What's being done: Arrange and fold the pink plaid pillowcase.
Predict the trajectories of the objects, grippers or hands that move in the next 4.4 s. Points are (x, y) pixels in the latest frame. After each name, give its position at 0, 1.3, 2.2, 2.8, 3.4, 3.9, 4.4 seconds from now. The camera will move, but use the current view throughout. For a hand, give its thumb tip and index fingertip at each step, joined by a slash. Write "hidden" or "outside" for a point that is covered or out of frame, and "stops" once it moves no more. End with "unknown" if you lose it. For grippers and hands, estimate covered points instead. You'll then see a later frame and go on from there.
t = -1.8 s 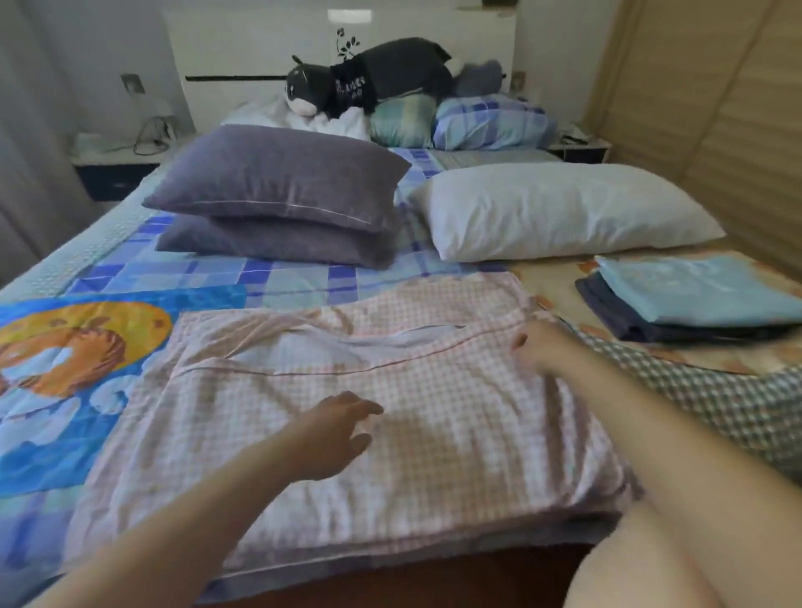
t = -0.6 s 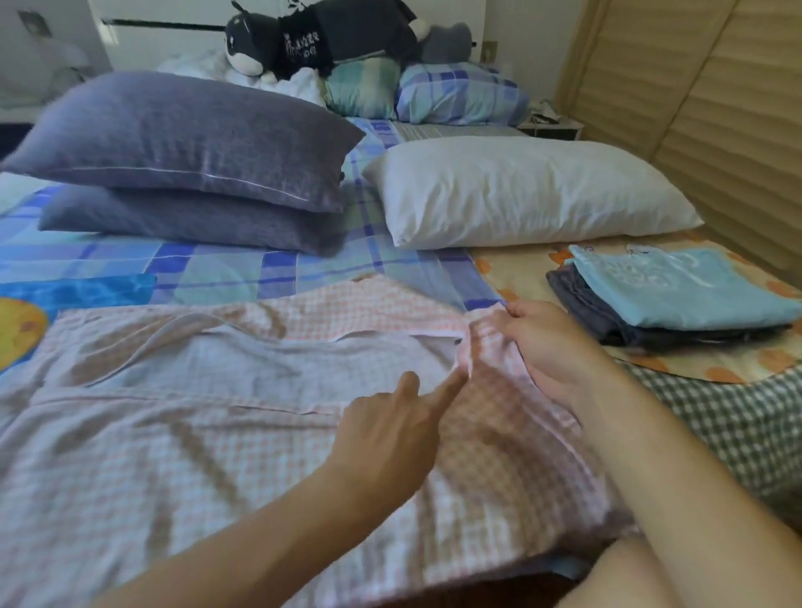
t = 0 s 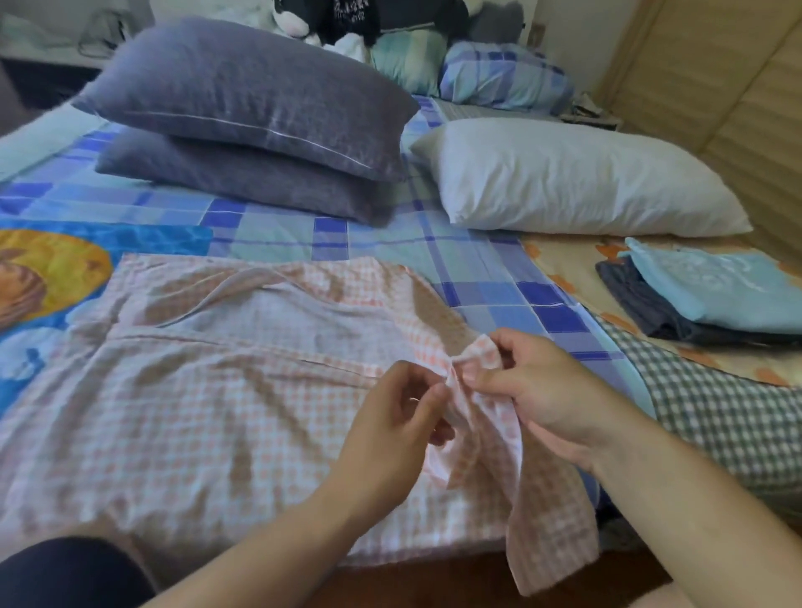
pink plaid pillowcase: (288, 407) (301, 382) (304, 393) (291, 391) (288, 392) (310, 431) (328, 437)
left hand: (441, 383)/(441, 394) (397, 324)/(392, 334) (434, 363)/(432, 374) (419, 354)/(420, 366) (365, 319)/(370, 328) (173, 321)/(176, 322) (116, 379)/(69, 342)
right hand: (463, 377)/(455, 361) (621, 224)/(632, 213) (443, 366)/(442, 365) (452, 389)/(454, 392) (517, 323)/(513, 327) (550, 347)/(537, 343) (523, 369)/(508, 339)

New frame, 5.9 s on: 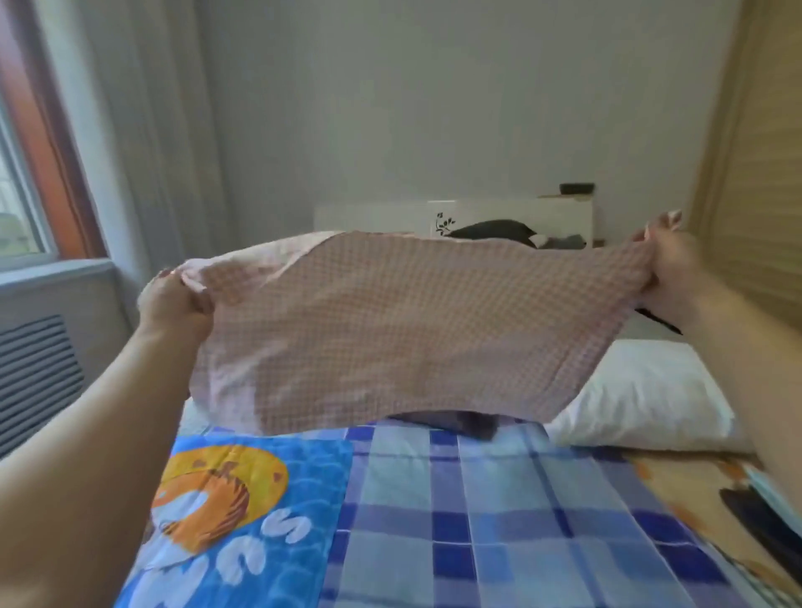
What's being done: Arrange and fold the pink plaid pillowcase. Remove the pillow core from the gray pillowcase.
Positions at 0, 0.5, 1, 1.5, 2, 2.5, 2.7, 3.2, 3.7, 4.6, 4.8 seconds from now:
pink plaid pillowcase: hidden (405, 568) (421, 591) (335, 537) (154, 504) (172, 502) stops
gray zippered pillowcase: (439, 422) (439, 422) (439, 422) (439, 422) (439, 422) (439, 422) (382, 354) (380, 334) outside outside outside

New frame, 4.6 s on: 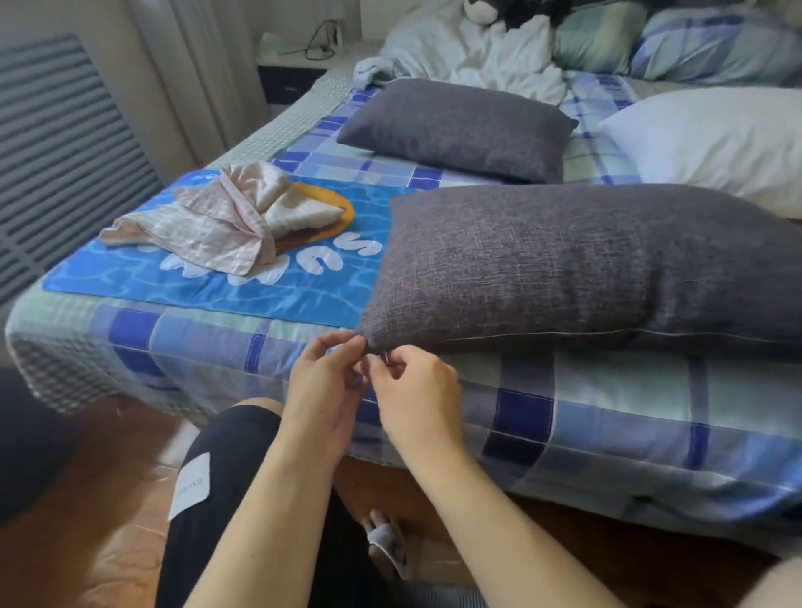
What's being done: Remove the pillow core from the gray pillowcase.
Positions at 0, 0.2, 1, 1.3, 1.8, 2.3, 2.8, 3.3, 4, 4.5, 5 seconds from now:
gray zippered pillowcase: (583, 266) (576, 266) (611, 265) (608, 264) (607, 260) (605, 256) (609, 258) (611, 263) (656, 246) (611, 255) (638, 213)
left hand: (363, 343)/(358, 338) (361, 340)/(359, 336) (388, 331)/(381, 310) (615, 353)/(621, 338) (654, 332)/(642, 326) (679, 344)/(664, 342) (664, 340)/(664, 335) (664, 347)/(655, 338) (423, 312)/(419, 294) (382, 328)/(387, 317) (404, 263)/(428, 270)
right hand: (370, 350)/(380, 368) (383, 349)/(382, 371) (709, 339)/(699, 365) (703, 332)/(690, 353) (737, 331)/(732, 357) (713, 340)/(698, 351) (736, 342)/(728, 340) outside (569, 250)/(561, 253) (505, 304)/(472, 273) (522, 211)/(519, 203)

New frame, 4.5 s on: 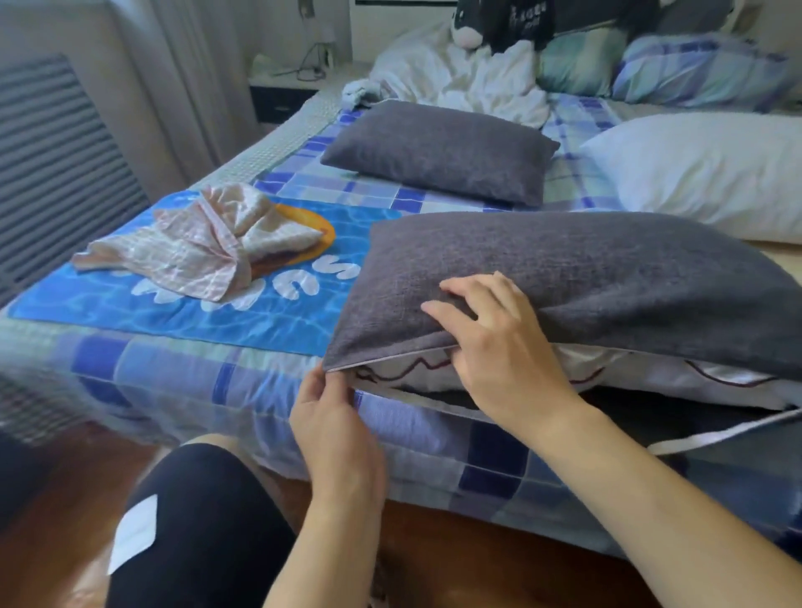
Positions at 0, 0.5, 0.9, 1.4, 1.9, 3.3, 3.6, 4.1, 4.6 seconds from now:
gray zippered pillowcase: (576, 288) (620, 259) (603, 279) (598, 242) (601, 277) (399, 251) (399, 253) (390, 264) (357, 306)
white pillow core with red piping: (583, 370) (583, 370) (583, 370) (544, 304) (562, 370) (548, 273) (552, 326) (642, 243) (680, 277)
left hand: (348, 362)/(353, 350) (370, 295)/(394, 302) (375, 319)/(377, 325) (363, 248)/(365, 265) (462, 367)/(439, 335) (330, 224)/(336, 223) (393, 273)/(397, 280) (314, 210)/(319, 212) (469, 264)/(449, 246)
right hand: (473, 336)/(440, 305) (493, 240)/(490, 232) (371, 423)/(368, 361) (629, 228)/(619, 275) (554, 405)/(568, 395) (669, 273)/(662, 273) (693, 299)/(670, 282) (693, 171)/(672, 172) (577, 308)/(558, 257)

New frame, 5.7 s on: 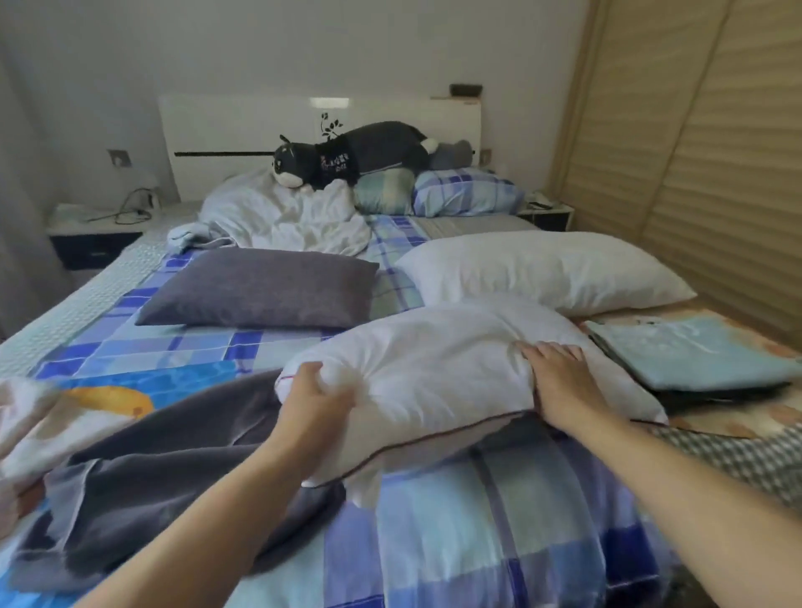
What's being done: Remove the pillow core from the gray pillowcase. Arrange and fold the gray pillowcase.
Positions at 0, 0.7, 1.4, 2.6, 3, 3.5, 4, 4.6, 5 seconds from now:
gray zippered pillowcase: (169, 483) (169, 483) (222, 483) (392, 429) (435, 454) (449, 438) (455, 441) (365, 382) (437, 411)
white pillow core with red piping: (464, 376) (489, 247) (490, 240) stops
left hand: (354, 383)/(331, 365) (410, 255)/(390, 244) (218, 561)/(218, 558) (263, 496)/(256, 476) (369, 433)/(374, 389) (333, 464)/(338, 459) (394, 429)/(395, 422) (250, 347)/(242, 378) (410, 468)/(372, 364)
right hand: (529, 401)/(519, 343) (517, 252)/(513, 223) (316, 452)/(334, 414) (426, 435)/(419, 423) (461, 352)/(454, 342) (399, 400)/(396, 403) (431, 393)/(422, 397) (434, 370)/(418, 357) (434, 351)/(422, 346)

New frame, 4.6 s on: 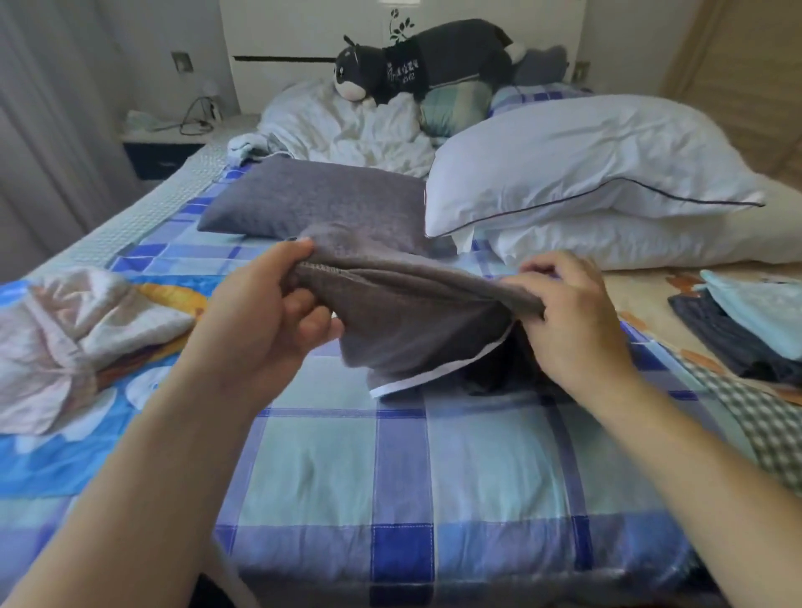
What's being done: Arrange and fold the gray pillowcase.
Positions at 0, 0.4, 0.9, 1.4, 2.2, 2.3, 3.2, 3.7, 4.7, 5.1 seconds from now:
gray zippered pillowcase: (420, 313) (491, 351) (483, 372) (484, 345) (452, 378) (452, 376) (471, 358) (461, 364) (416, 370) (411, 357)
left hand: (312, 242)/(303, 274) (489, 406)/(453, 280) (406, 407)/(379, 415) (376, 298)/(392, 334) (333, 346)/(336, 350) (335, 343)/(348, 358) (369, 329)/(358, 346) (362, 359)/(361, 310) (246, 305)/(259, 296) (237, 276)/(246, 278)
right hand: (521, 300)/(503, 283) (520, 279)/(506, 272) (474, 432)/(482, 377) (595, 349)/(599, 308) (471, 357)/(457, 335) (468, 359)/(452, 338) (421, 382)/(435, 387) (433, 370)/(434, 357) (430, 361)/(415, 358) (505, 323)/(516, 330)

